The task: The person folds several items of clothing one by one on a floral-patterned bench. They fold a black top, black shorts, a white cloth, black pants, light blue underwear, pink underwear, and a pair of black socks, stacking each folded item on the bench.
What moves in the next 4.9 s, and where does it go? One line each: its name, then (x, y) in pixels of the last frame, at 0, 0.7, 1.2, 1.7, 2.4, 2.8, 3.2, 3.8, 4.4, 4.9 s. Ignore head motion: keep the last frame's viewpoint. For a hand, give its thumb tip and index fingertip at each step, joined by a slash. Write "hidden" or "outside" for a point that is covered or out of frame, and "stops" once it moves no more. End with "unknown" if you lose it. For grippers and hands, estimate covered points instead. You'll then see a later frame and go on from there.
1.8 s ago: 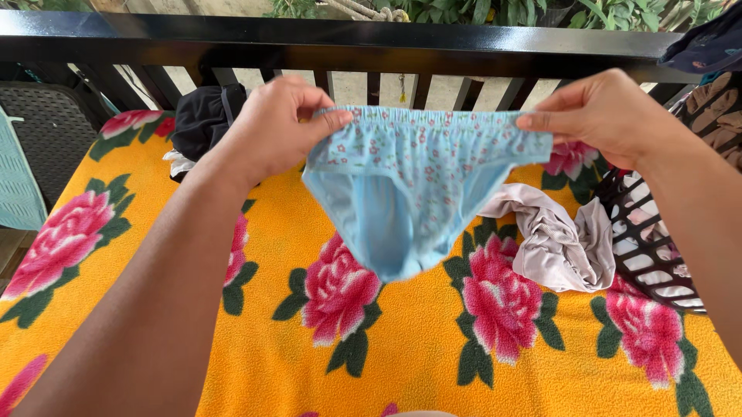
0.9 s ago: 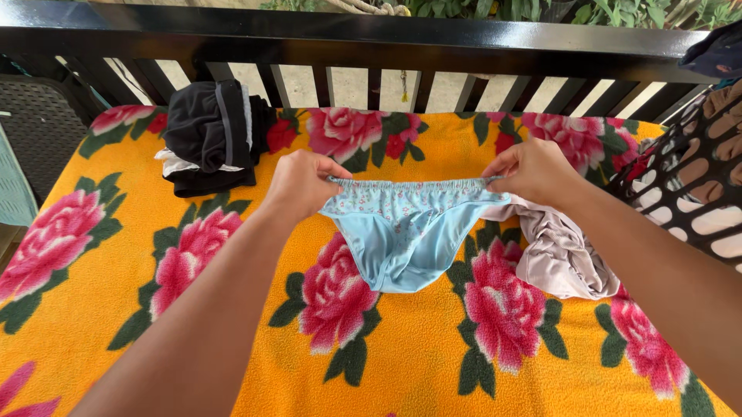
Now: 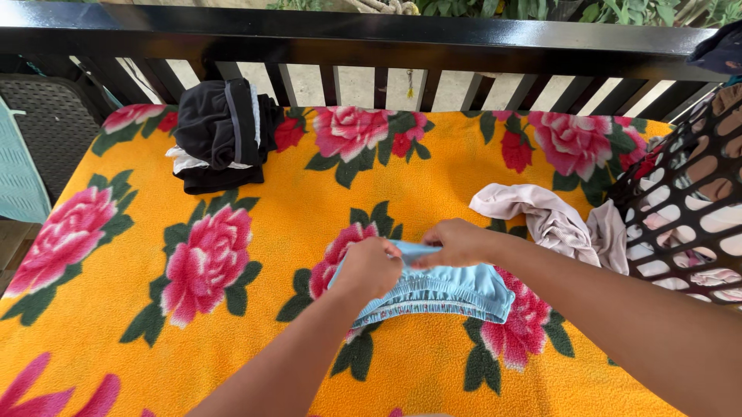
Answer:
light blue floral underwear: (431, 285) (439, 249) (349, 178) (295, 136) (297, 121) (318, 134) stops
pale pink underwear: (556, 226) (556, 226) (556, 226) (556, 226) (556, 226) (556, 226) (556, 248) (686, 198) (599, 236) (608, 257)
left hand: (397, 263)/(398, 258) (429, 242)/(425, 202) (325, 144)/(346, 157) (295, 137)/(283, 107) (311, 144)/(304, 115) (399, 184)/(408, 174) (469, 223)/(447, 196) (460, 163)/(452, 171) (476, 137)/(470, 143) (432, 146)/(428, 144)
right hand: (416, 269)/(425, 256) (433, 217)/(412, 182) (380, 160)/(369, 152) (327, 139)/(321, 120) (338, 146)/(348, 125) (504, 187)/(511, 153) (524, 204)/(516, 195) (559, 100)/(546, 95) (486, 173)/(472, 173) (520, 132)/(493, 143)

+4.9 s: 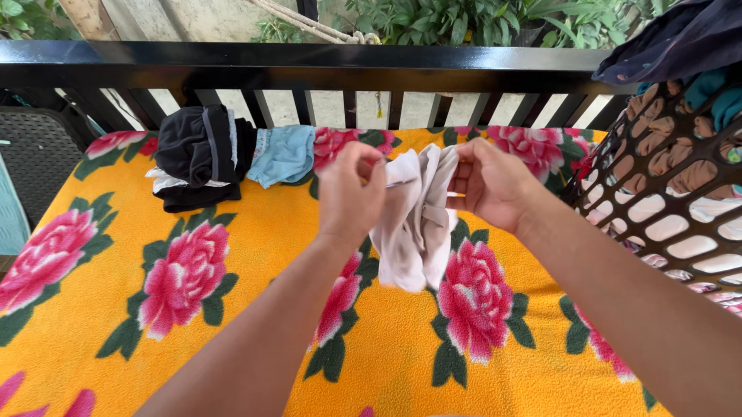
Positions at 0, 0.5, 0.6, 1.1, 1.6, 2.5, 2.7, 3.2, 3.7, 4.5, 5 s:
pale pink underwear: (415, 217) (432, 205) (430, 218) (490, 216) (413, 171) (416, 153) (428, 156) (427, 177) (477, 188) (407, 258) (416, 244)
left hand: (381, 162)/(378, 160) (403, 183)/(411, 195) (391, 161)/(410, 172) (413, 215)/(404, 220) (373, 86)/(420, 101) outside/(486, 83) (455, 80)/(442, 106) (379, 133)/(361, 144) (376, 179)/(378, 168) (325, 330)/(339, 296) (352, 269)/(348, 274)
right hand: (459, 148)/(436, 158) (459, 146)/(435, 158) (443, 165)/(434, 172) (501, 133)/(477, 147) (471, 134)/(437, 151) (437, 127)/(432, 98) (469, 90)/(462, 77) (539, 108)/(528, 107) (560, 128)/(535, 124) (460, 368)/(453, 329) (477, 291)/(481, 301)

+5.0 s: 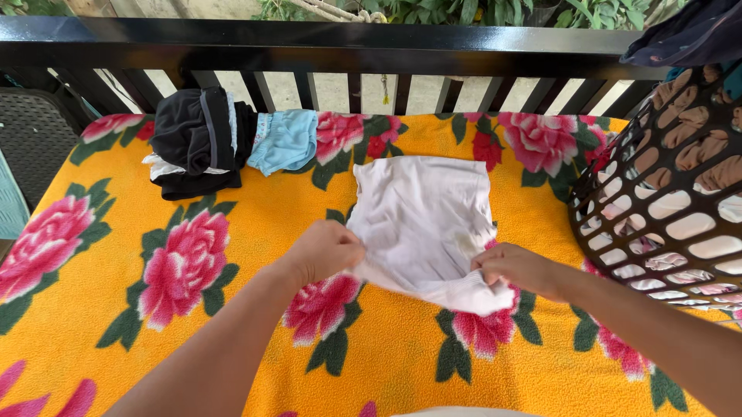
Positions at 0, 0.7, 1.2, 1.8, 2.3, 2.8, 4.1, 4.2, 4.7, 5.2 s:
pale pink underwear: (423, 232) (418, 228) (422, 227) (394, 233) (426, 241) (422, 242) (227, 98) (207, 87) (190, 118) (171, 128)
left hand: (354, 256)/(349, 260) (356, 179)/(360, 193) (362, 230)/(341, 218) (364, 211)/(354, 196) (399, 235)/(396, 215) (398, 243)/(386, 234) (190, 125)/(179, 93) (169, 119)/(160, 87) (166, 149)/(147, 131) (203, 123)/(184, 85)
right hand: (484, 281)/(487, 291) (472, 179)/(466, 192) (476, 196)/(486, 176) (386, 199)/(375, 214) (441, 234)/(456, 206) (440, 245)/(458, 240) (248, 94)/(247, 75) (229, 85)/(230, 64) (231, 120)/(247, 102) (280, 112)/(287, 103)

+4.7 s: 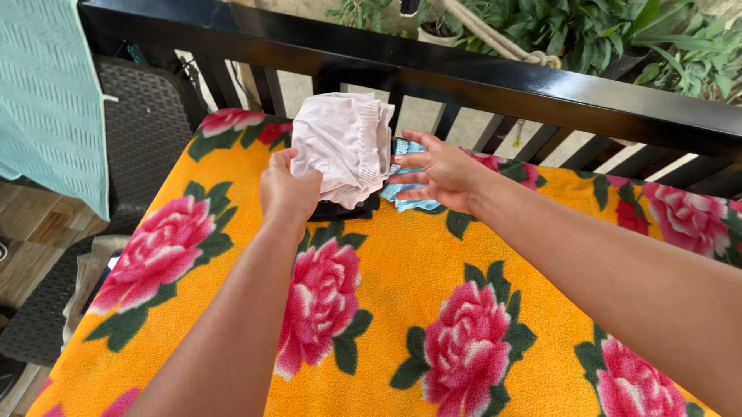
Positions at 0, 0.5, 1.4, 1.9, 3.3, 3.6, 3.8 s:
left hand: (315, 176)/(293, 152) (410, 175)/(408, 133) outside outside unknown
right hand: (397, 158)/(402, 134) (473, 166)/(466, 150) outside unknown

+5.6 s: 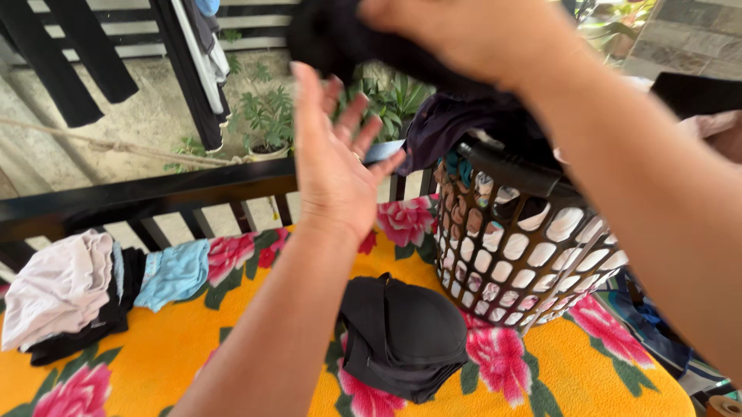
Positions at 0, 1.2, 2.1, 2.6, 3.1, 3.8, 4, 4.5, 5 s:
dark socks with white lettering: hidden (345, 322) (283, 400) (282, 404) (297, 412) (284, 368) (271, 326) (275, 300) (260, 323)
dark Burlington socks: hidden (425, 269) (310, 320) (311, 359) (307, 352) (315, 302) stops
left hand: (308, 86)/(334, 86) (323, 303)/(331, 281) (308, 292)/(321, 285) (301, 345)/(288, 334) (286, 373)/(285, 370) (248, 362)/(264, 362) (236, 333)/(256, 330) (266, 315)/(234, 308) (272, 301)/(271, 318)

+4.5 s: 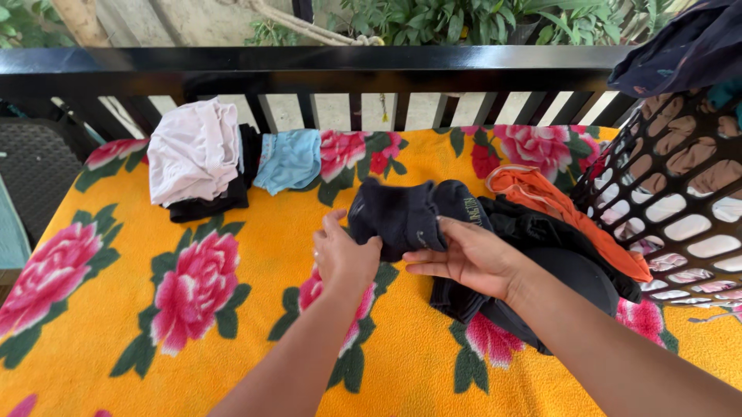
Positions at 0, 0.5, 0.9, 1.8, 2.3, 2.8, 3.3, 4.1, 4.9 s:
dark socks with white lettering: (394, 217) (381, 238) (400, 241) (414, 234) (410, 252) (413, 238) (415, 227) (430, 258) (451, 248)
left hand: (378, 229)/(343, 214) (399, 218)/(390, 235) (386, 220)/(392, 226) (395, 230)/(388, 223) (418, 251)/(416, 249) (384, 223)/(388, 221) (389, 223)/(402, 220) (430, 235)/(431, 235) (426, 226)/(426, 227)
right hand: (436, 214)/(411, 228) (421, 230)/(403, 241) (433, 236)/(418, 249) (429, 213)/(423, 206) (422, 243)/(416, 239) (415, 226)/(399, 226) (429, 200)/(416, 207) (439, 228)/(420, 240) (457, 236)/(441, 236)

